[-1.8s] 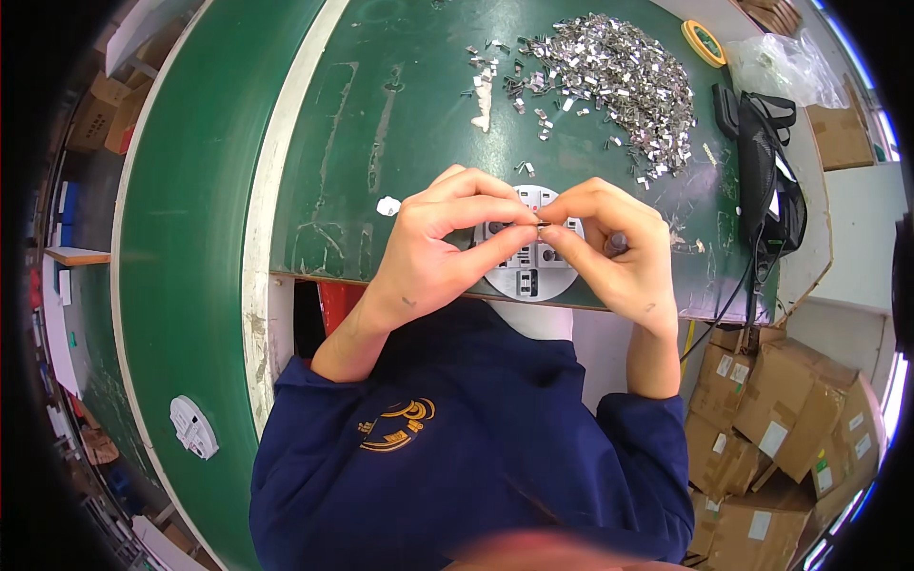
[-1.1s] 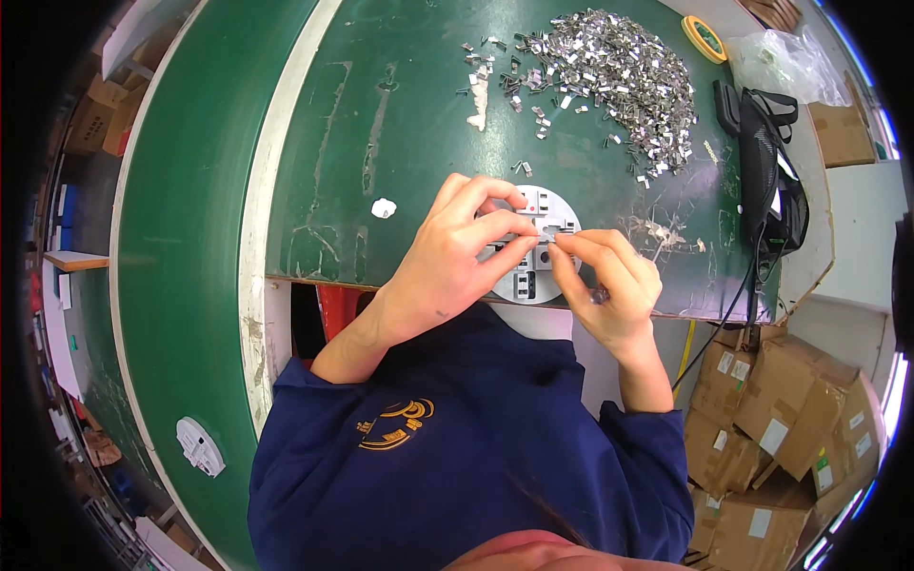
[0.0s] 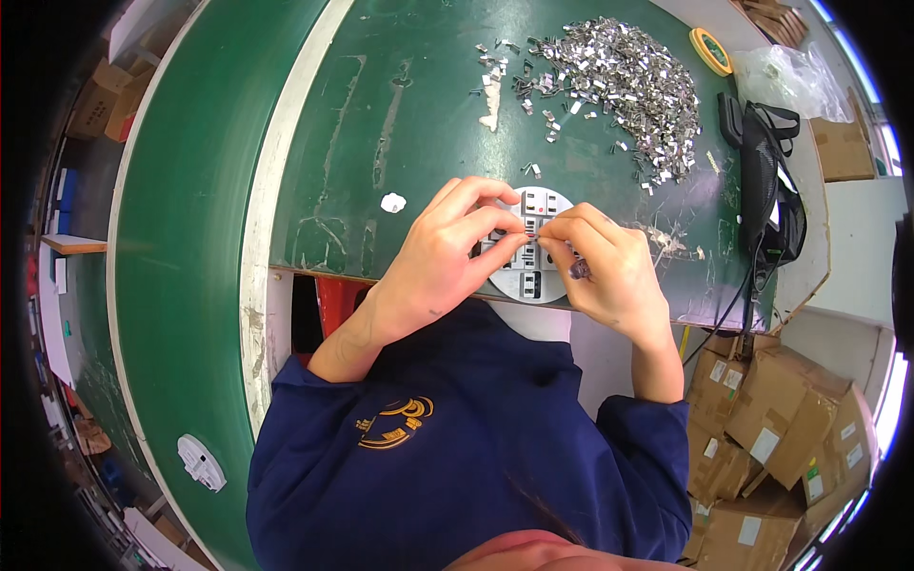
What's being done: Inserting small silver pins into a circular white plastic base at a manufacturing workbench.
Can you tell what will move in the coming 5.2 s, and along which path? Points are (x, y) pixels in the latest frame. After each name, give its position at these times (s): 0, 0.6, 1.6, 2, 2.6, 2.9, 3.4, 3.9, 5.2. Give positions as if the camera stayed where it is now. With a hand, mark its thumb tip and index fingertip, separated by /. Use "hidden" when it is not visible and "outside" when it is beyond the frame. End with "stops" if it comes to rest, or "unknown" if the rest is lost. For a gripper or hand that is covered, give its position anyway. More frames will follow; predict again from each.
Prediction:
round white plastic base: (531, 246) (530, 246) (529, 246) (522, 243) (184, 156) (174, 184) stops
round white plastic base: hidden hidden hidden hidden outside outside outside hidden (539, 251)
small screwdriver: (580, 268) (570, 247) (581, 242) (635, 241) (634, 241) (642, 255) (616, 224) hidden (632, 230)
left hand: (515, 243)/(516, 228) (514, 236)/(514, 221) (527, 304)/(530, 183) (516, 298)/(518, 178) (219, 136)/(159, 174) (310, 13)/(272, 11) outside outside (523, 240)/(535, 228)
right hand: (552, 242)/(551, 237) (551, 240)/(548, 232) (609, 188)/(572, 254) (693, 212)/(645, 261) (691, 222)/(648, 253) (688, 255)/(650, 277) (578, 189)/(578, 184) (572, 178)/(574, 165) (568, 241)/(564, 228)

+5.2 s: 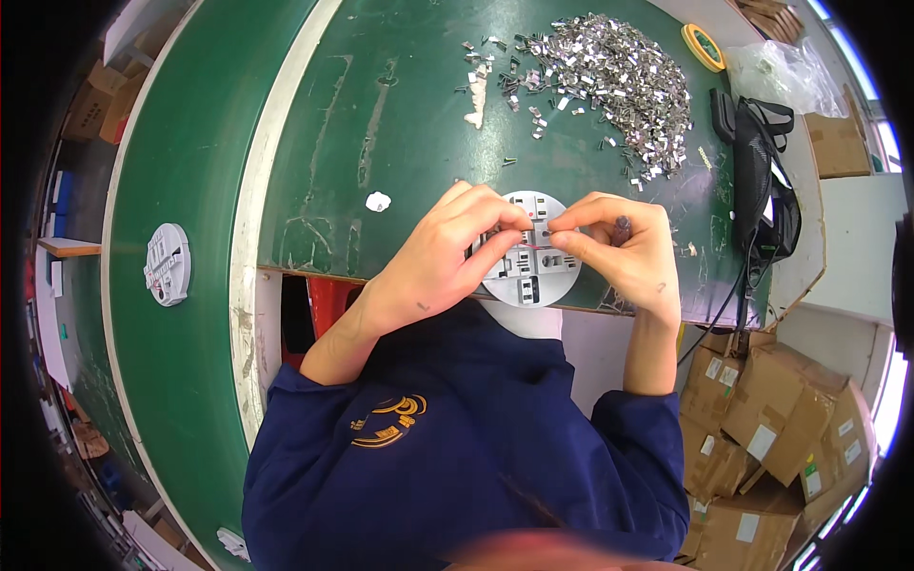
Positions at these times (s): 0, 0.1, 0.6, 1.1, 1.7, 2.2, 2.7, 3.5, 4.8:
small screwdriver: (621, 228) (616, 229) (608, 231) (609, 227) (604, 236) (605, 238) (577, 254) (551, 257) (568, 149)
small silver pin: (546, 231) (541, 226) (537, 225) (540, 228) (538, 227) (535, 225) (527, 227) (518, 228) hidden
left hand: (510, 240)/(521, 228) (512, 237)/(522, 226) (518, 237)/(523, 230) (525, 244)/(527, 232) (516, 242)/(525, 229) (513, 241)/(522, 227) (505, 239)/(516, 225) (501, 240)/(511, 222) (520, 304)/(511, 192)
right hand: (555, 240)/(551, 227) (554, 237)/(550, 223) (551, 236)/(543, 220) (549, 232)/(542, 219) (549, 230)/(549, 224) (551, 230)/(553, 223) (540, 234)/(542, 229) (535, 241)/(537, 239) (534, 137)/(537, 152)

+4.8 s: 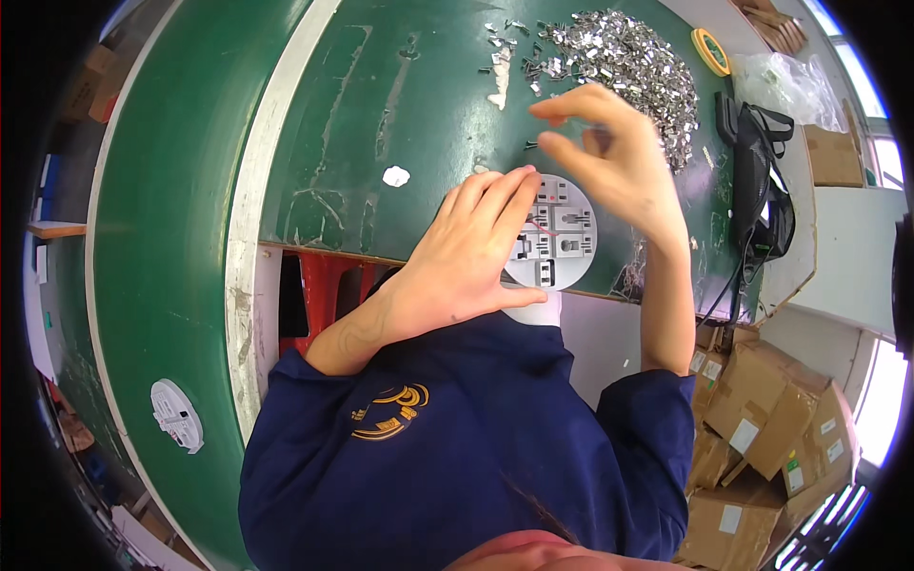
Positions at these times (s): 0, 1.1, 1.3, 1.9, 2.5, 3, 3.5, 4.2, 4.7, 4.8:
small screwdriver: (600, 140) (635, 277) (622, 287) (611, 274) (593, 258) (578, 233) (563, 239) (627, 231) (642, 239) (658, 244)
small silver pin: hidden (569, 225) (565, 228) (556, 232) (546, 224) (539, 217) hidden hidden hidden hidden
left hand: (535, 290)/(535, 177) (541, 239)/(552, 223) (540, 239)/(550, 225) (539, 234)/(543, 224) (529, 229)/(527, 219) (525, 225)/(524, 213) (519, 223)/(525, 208) (539, 285)/(542, 171) (532, 285)/(539, 169) (519, 279)/(529, 159)
right hand: (568, 124)/(568, 140) (577, 242)/(583, 227) (575, 239)/(582, 226) (567, 243)/(571, 232) (562, 234)/(562, 226) (563, 225)/(556, 216) (560, 220)/(558, 223) (667, 184)/(622, 247) (681, 191)/(638, 251) (700, 206)/(657, 261)

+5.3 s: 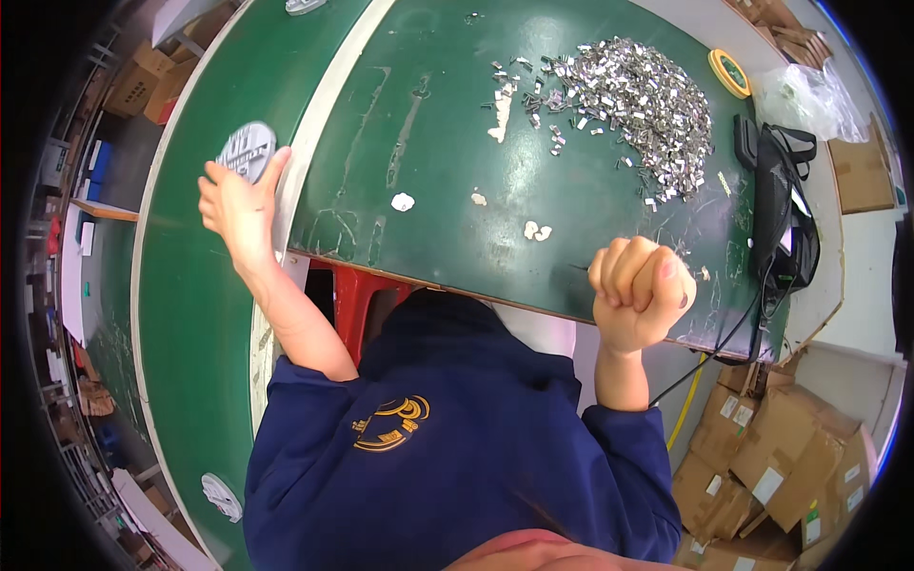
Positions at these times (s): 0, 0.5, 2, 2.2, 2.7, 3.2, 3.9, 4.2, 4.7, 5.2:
round white plastic base: (247, 154) (213, 236) stops
round white plastic base: (304, 4) (304, 4) (540, 230) (546, 249) (540, 262) (544, 257) (544, 257) (539, 250) (530, 245) (524, 247)
small screwdriver: (628, 277) (630, 285) hidden hidden (583, 177) (706, 224) (690, 252) (682, 256) (657, 242) (641, 253)
small silver pin: hidden hidden hidden hidden hidden (650, 162) (629, 218) (619, 228) (596, 221) (574, 238)
left hand: (290, 149)/(222, 155) (336, 35)/(312, 19) (472, 262)/(485, 253) (487, 288)/(502, 283) (494, 298)/(491, 279) (379, 289)/(362, 279) (494, 327)/(492, 302) (551, 292)/(537, 205) (545, 284)/(527, 208) (500, 258)/(509, 231)
right hand: (662, 252)/(638, 304) (649, 264)/(635, 311) (620, 134)/(620, 117) (606, 151)/(598, 131) (570, 179)/(569, 167) (656, 193)/(655, 159) (636, 227)/(639, 210) (630, 235)/(632, 220) (609, 227)/(601, 213) (593, 243)/(587, 230)

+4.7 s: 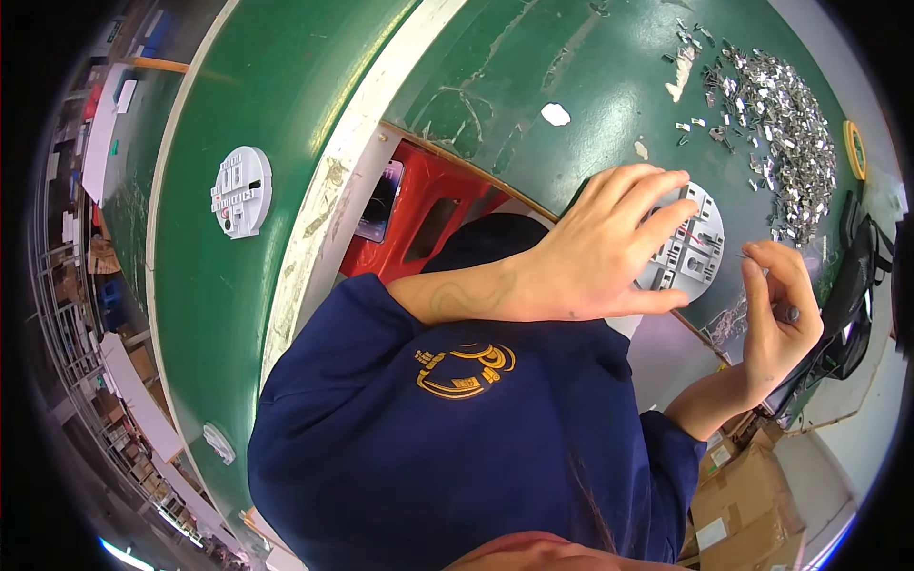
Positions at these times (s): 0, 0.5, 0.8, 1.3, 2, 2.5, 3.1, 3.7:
small screwdriver: (785, 313) (768, 313) (748, 307) (745, 292) (747, 290) (747, 273) (709, 279) (689, 271)
small silver pin: (744, 253) (719, 258) (698, 257) (695, 247) (693, 243) (693, 234) (680, 221) (673, 220)
left hand: (671, 288)/(692, 205) (640, 241)/(665, 220) (657, 245)/(683, 229) (664, 243)/(678, 234) (663, 244)/(684, 235) (665, 234)/(684, 227) (659, 222)/(671, 209) (655, 221)/(668, 207)
right hand: (751, 265)/(754, 250) (732, 273)/(735, 259) (710, 269)/(712, 259) (709, 259)/(709, 250) (706, 260)/(707, 249) (706, 246)/(705, 238) (690, 235)/(692, 223) (681, 233)/(683, 227)

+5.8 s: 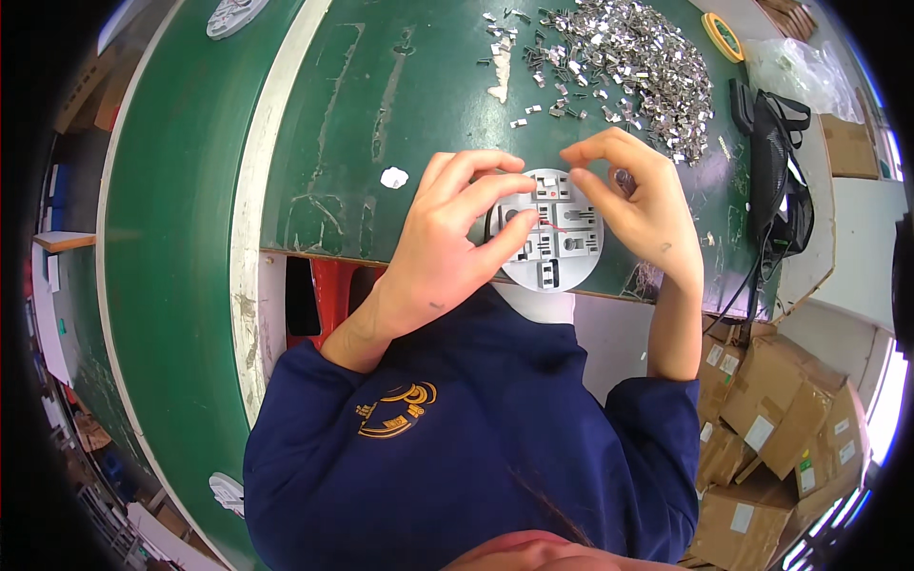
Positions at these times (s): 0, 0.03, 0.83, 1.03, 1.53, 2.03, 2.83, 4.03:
small screwdriver: (624, 181) (623, 181) (635, 200) (636, 212) (644, 239) (628, 289) (615, 270) (612, 220)
small silver pin: hidden hidden (556, 198) (556, 199) (558, 214) (572, 228) (557, 226) hidden
left hand: (525, 221)/(532, 190) (521, 218)/(529, 187) (537, 206)/(543, 187) (533, 212)/(545, 195) (542, 226)/(550, 205) (543, 235)/(551, 218) (532, 231)/(537, 218) (532, 242)/(532, 200)
right hand: (584, 174)/(574, 157) (583, 174)/(573, 157) (562, 199)/(558, 189) (563, 206)/(562, 192) (566, 223)/(566, 209) (583, 240)/(589, 231) (577, 231)/(579, 221) (577, 208)/(589, 222)

